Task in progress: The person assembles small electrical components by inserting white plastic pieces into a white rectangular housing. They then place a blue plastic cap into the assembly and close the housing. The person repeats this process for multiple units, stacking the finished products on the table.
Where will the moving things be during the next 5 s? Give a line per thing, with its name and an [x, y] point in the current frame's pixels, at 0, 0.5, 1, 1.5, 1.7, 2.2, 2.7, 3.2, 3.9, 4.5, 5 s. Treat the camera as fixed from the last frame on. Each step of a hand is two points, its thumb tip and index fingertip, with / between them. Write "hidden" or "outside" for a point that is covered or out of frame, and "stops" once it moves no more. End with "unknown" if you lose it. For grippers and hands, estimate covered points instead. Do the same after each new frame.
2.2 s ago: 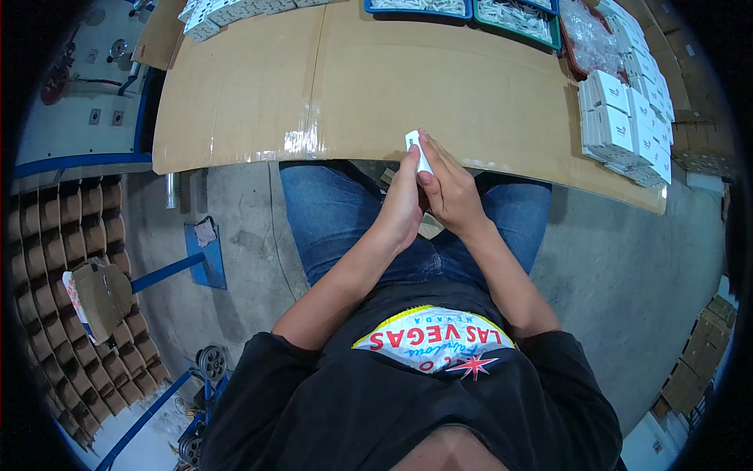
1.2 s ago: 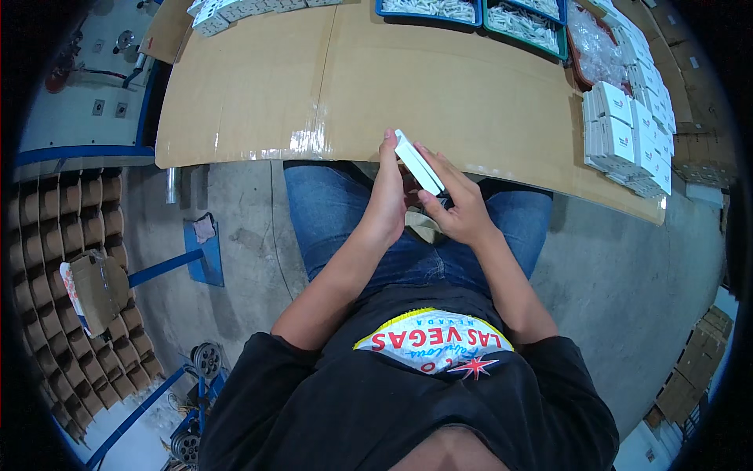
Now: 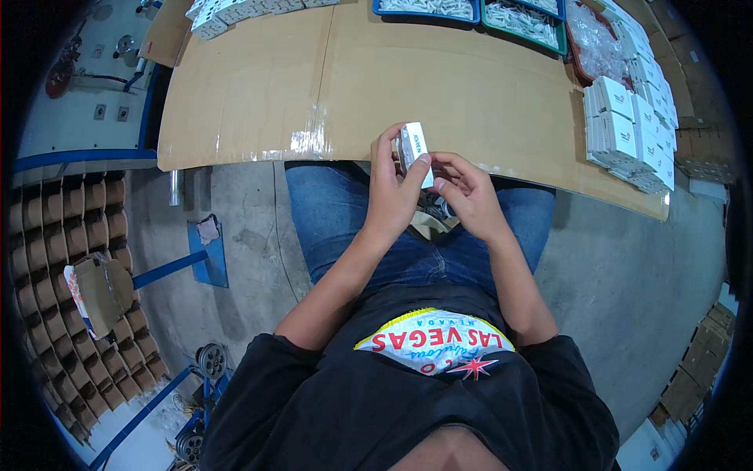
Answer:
white square housing with internal parts: [413, 154] [418, 153] [426, 156] [424, 168] [420, 157] [413, 158] [422, 161] stops
white square cover plate: [422, 154] [426, 152] [435, 154] [431, 163] [426, 156] [423, 158] [430, 160] stops
left hand: [424, 159]/[404, 130] [431, 184]/[408, 128] [433, 192]/[417, 133] [396, 139]/[426, 147] [418, 148]/[420, 140] [420, 154]/[406, 127] [407, 136]/[436, 152] [422, 146]/[445, 154] [404, 133]/[442, 150] [416, 143]/[443, 148] [412, 147]/[440, 151]
right hand: [433, 182]/[425, 158] [423, 195]/[430, 148] [424, 199]/[431, 136] [425, 187]/[428, 147] [427, 184]/[430, 147] [422, 195]/[420, 145] [417, 184]/[432, 130] [428, 174]/[433, 134] [416, 205]/[421, 142] [428, 189]/[429, 141] [436, 186]/[428, 144]

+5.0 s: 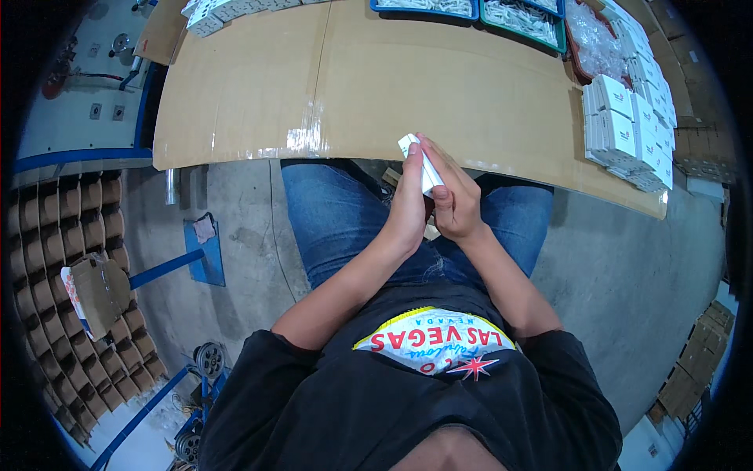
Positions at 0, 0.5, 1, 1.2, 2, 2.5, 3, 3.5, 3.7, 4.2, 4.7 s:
white square housing with internal parts: [420, 164] [421, 163] [420, 154] [423, 155] [436, 165] [431, 161] [428, 166] [428, 161] [429, 164] [421, 151] [417, 160]
white square cover plate: [428, 164] [429, 163] [429, 154] [430, 154] [443, 168] [437, 161] [436, 160] [435, 154] [436, 156] [429, 148] [426, 150]
left hand: [410, 145]/[438, 148] [410, 144]/[437, 147] [423, 145]/[409, 126] [431, 149]/[408, 120] [421, 136]/[455, 157] [424, 145]/[449, 152] [418, 148]/[443, 149] [407, 136]/[441, 147] [396, 130]/[440, 143] [439, 160]/[419, 129] [424, 157]/[417, 142]
right hand: [435, 184]/[426, 142] [439, 179]/[426, 141] [422, 175]/[423, 133] [435, 171]/[431, 133] [429, 182]/[434, 138] [434, 179]/[435, 137] [443, 172]/[433, 136] [437, 176]/[435, 132] [425, 183]/[431, 138] [437, 172]/[431, 136] [440, 159]/[426, 138]

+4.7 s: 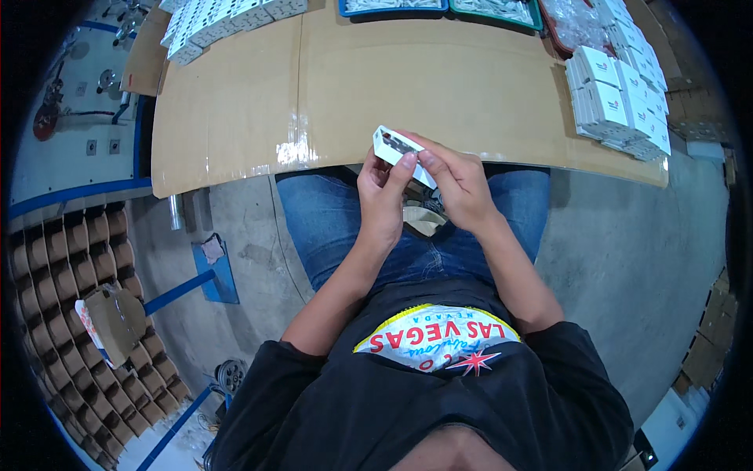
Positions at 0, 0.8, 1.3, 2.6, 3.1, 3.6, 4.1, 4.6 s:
white square housing with internal parts: [401, 159] [421, 166] [406, 169] [392, 157] [399, 165] [403, 171] [403, 172] [394, 159]
white square cover plate: [408, 148] [428, 163] [420, 166] [399, 155] [404, 159] [407, 165] [406, 162] [399, 150]
left hand: [407, 155]/[400, 141] [433, 197]/[410, 124] [376, 141]/[423, 154] [385, 147]/[408, 149] [382, 142]/[414, 149] [380, 144]/[419, 152] [375, 145]/[421, 155] [359, 140]/[418, 151]
right hand: [423, 155]/[407, 136] [426, 161]/[416, 127] [410, 202]/[404, 135] [410, 176]/[403, 147] [428, 155]/[411, 140] [427, 154]/[409, 151] [425, 157]/[412, 154] [420, 169]/[408, 147]

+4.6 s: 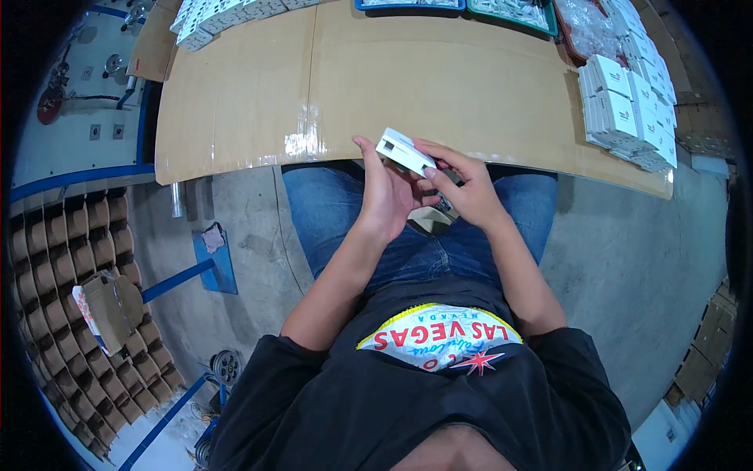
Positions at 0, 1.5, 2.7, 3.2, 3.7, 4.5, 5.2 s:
white square housing with internal parts: [405, 155] [405, 152] [425, 154] [418, 160] [424, 161] [422, 155] [415, 154]
white square cover plate: [411, 147] [411, 151] [432, 153] [426, 156] [431, 155] [430, 155] [426, 149]
left hand: [370, 134]/[429, 149] [403, 145]/[400, 135] [420, 146]/[445, 151] [412, 155]/[437, 157] [397, 134]/[436, 135] [413, 142]/[440, 145] [421, 148]/[417, 131]
right hand: [430, 167]/[420, 144] [428, 176]/[415, 152] [427, 170]/[423, 130] [434, 172]/[422, 137] [444, 160]/[426, 129] [423, 191]/[427, 126] [436, 171]/[427, 125]

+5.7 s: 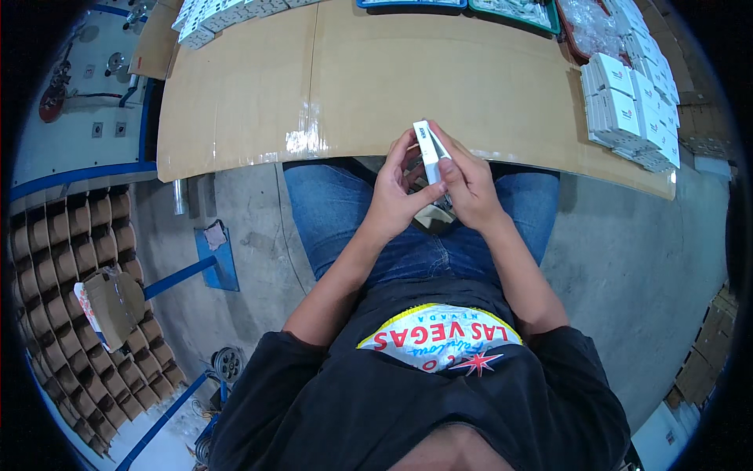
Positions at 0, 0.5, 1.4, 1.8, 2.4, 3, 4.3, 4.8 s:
white square housing with internal parts: [427, 153] [426, 152] [433, 158] [419, 175] [406, 146] [399, 148] [437, 166] [432, 164]
white square cover plate: [439, 151] [439, 148] [444, 158] [425, 171] [414, 142] [407, 142] [448, 165] [440, 162]
left hand: [443, 185]/[414, 127] [446, 186]/[411, 127] [402, 151]/[407, 149] [382, 130]/[438, 153] [408, 146]/[416, 135] [398, 146]/[417, 148] [446, 204]/[421, 123] [404, 139]/[451, 149]
right hand: [438, 161]/[434, 125] [445, 159]/[433, 123] [440, 196]/[434, 126] [431, 209]/[408, 165] [423, 174]/[422, 136] [418, 172]/[415, 138] [439, 160]/[433, 134] [420, 184]/[428, 133]

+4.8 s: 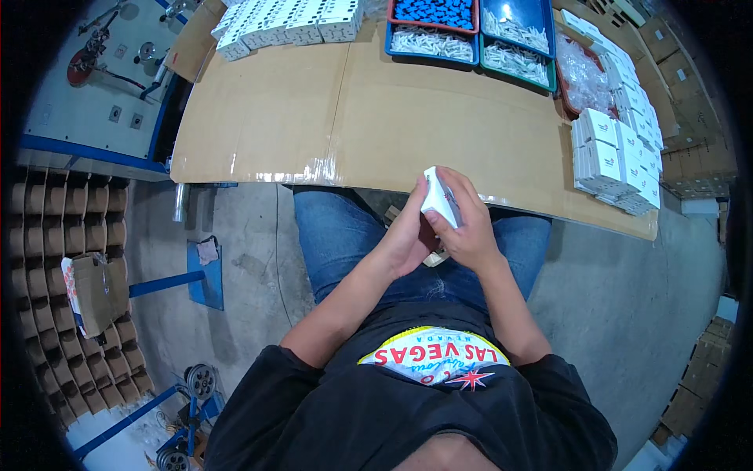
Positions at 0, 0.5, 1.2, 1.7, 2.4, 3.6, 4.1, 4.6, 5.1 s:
white square housing with internal parts: [438, 199] [434, 204] [428, 196] [414, 183] [402, 167] [416, 126] stops
white square cover plate: [445, 198] [443, 194] [440, 192] [423, 180] [471, 162] [489, 138] stops
left hand: [416, 175]/[454, 188] [417, 183]/[445, 186] [417, 185]/[432, 179] [432, 218]/[395, 150] [385, 156]/[405, 158] [430, 154]/[395, 115] [431, 158]/[390, 117] [430, 161]/[389, 120] [424, 167]/[385, 124]
right hand: [427, 215]/[438, 172] [439, 209]/[440, 171] [435, 208]/[438, 167] [427, 221]/[429, 182] [489, 165]/[475, 165] [474, 157]/[490, 144] [518, 103]/[522, 95] [556, 55]/[558, 51] [603, 70]/[602, 67]

